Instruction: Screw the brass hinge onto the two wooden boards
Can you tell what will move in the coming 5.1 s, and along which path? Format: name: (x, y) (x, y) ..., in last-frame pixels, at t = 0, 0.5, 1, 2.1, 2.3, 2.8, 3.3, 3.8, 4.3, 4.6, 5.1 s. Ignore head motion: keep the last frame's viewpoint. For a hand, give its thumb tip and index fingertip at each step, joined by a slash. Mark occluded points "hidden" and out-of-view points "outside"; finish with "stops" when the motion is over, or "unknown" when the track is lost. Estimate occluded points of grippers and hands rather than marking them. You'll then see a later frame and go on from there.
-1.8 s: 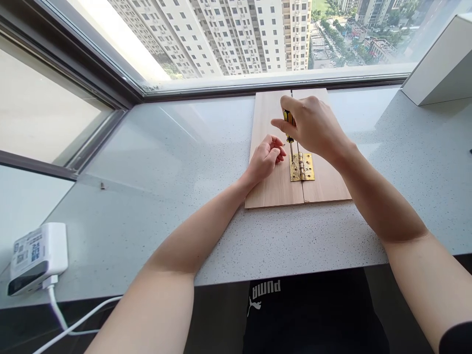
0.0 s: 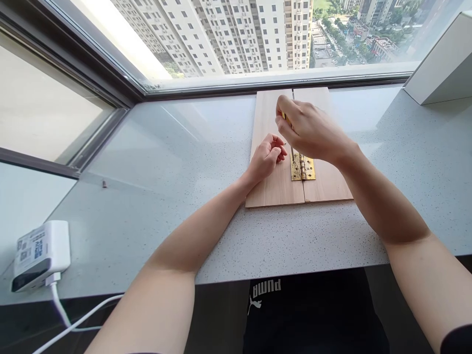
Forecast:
yellow and black screwdriver: (290, 128) (289, 134) (288, 134) (287, 134) (290, 132) (286, 136) (290, 134) (285, 135) (284, 135) (284, 138) (291, 131)
right hand: (279, 118)/(276, 125) (275, 130)/(283, 127) (275, 120)/(275, 127) (279, 123)/(263, 114) (277, 123)/(271, 114) (280, 125)/(265, 124) (270, 127)/(279, 125) (277, 123)/(267, 124) (265, 125)/(265, 122) (276, 122)/(258, 115) (268, 118)/(287, 122)

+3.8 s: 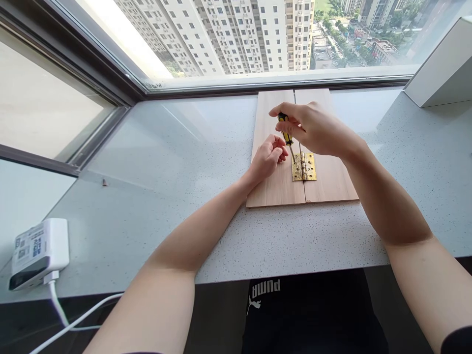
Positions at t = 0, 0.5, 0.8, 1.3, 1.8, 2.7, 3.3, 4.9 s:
right hand: (280, 123)/(270, 124) (268, 125)/(268, 122) (279, 122)/(261, 115) (272, 118)/(290, 123) (280, 121)/(273, 118) (285, 119)/(273, 112) (282, 115)/(282, 121) (275, 125)/(280, 130)

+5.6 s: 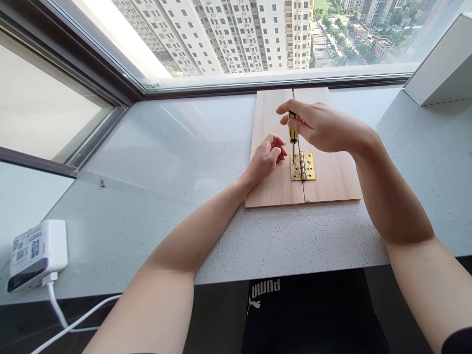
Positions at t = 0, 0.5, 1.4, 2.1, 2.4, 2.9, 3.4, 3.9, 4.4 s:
yellow and black screwdriver: (293, 133) (293, 131) (315, 115) (308, 122) (306, 116) (320, 121) (316, 128) (314, 134) (311, 138)
small metal screw: hidden hidden (282, 145) (283, 149) (283, 144) (296, 159) (292, 162) (292, 164) (295, 167)
left hand: (280, 152)/(281, 146) (280, 151)/(281, 146) (277, 150)/(278, 141) (280, 151)/(281, 152) (281, 149)/(282, 149) (294, 161)/(297, 163) (292, 165)/(292, 161) (290, 166)/(288, 162) (290, 167)/(289, 165)
right hand: (285, 120)/(276, 121) (268, 122)/(293, 123) (300, 107)/(326, 108) (289, 117)/(318, 117) (286, 106)/(312, 112) (310, 116)/(311, 117) (308, 124)/(310, 122) (309, 127)/(314, 129) (309, 133)/(304, 128)

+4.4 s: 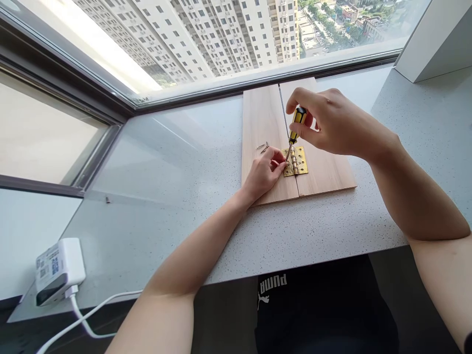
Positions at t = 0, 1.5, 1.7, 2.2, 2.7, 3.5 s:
yellow and black screwdriver: (295, 131) (284, 133) (284, 131) (275, 139) (275, 137) (281, 135)
right hand: (292, 126)/(286, 121) (273, 126)/(273, 121) (276, 121)/(265, 109) (277, 126)/(247, 117) (280, 125)/(250, 114) (279, 131)/(259, 123)

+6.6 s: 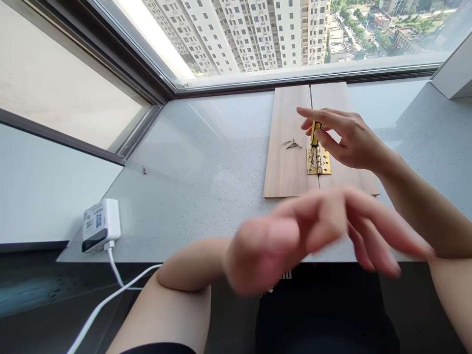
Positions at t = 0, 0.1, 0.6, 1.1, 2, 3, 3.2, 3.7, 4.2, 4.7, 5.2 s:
yellow and black screwdriver: (314, 139) (316, 129) (317, 138) (312, 138) (309, 142) (311, 141) (310, 141) (312, 135) (309, 141) (311, 139) (313, 139)
right hand: (320, 132)/(292, 112) (317, 133)/(294, 113) (314, 130)/(299, 125) (311, 131)/(294, 122) (312, 132)/(286, 124) (308, 132)/(291, 125) (313, 130)/(288, 122) (316, 125)/(292, 111) (314, 134)/(286, 124) (306, 136)/(302, 131) (304, 137)/(304, 129)

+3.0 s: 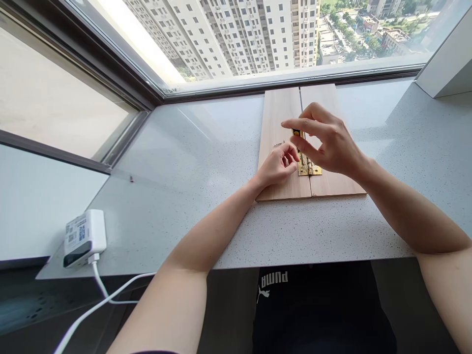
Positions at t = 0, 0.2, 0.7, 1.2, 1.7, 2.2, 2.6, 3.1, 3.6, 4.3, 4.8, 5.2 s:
left hand: (296, 166)/(295, 160) (300, 167)/(297, 160) (302, 164)/(295, 163) (302, 164)/(297, 163) (301, 168)/(296, 163) (294, 162)/(294, 158) (292, 159)/(293, 157) stops
right hand: (296, 135)/(278, 129) (300, 133)/(274, 126) (303, 128)/(278, 115) (301, 137)/(273, 128) (293, 140)/(289, 135) (292, 140)/(291, 132) (295, 142)/(270, 135) (295, 137)/(278, 135) (286, 143)/(290, 133) (291, 147)/(273, 139) (291, 149)/(275, 143) (298, 140)/(290, 141)

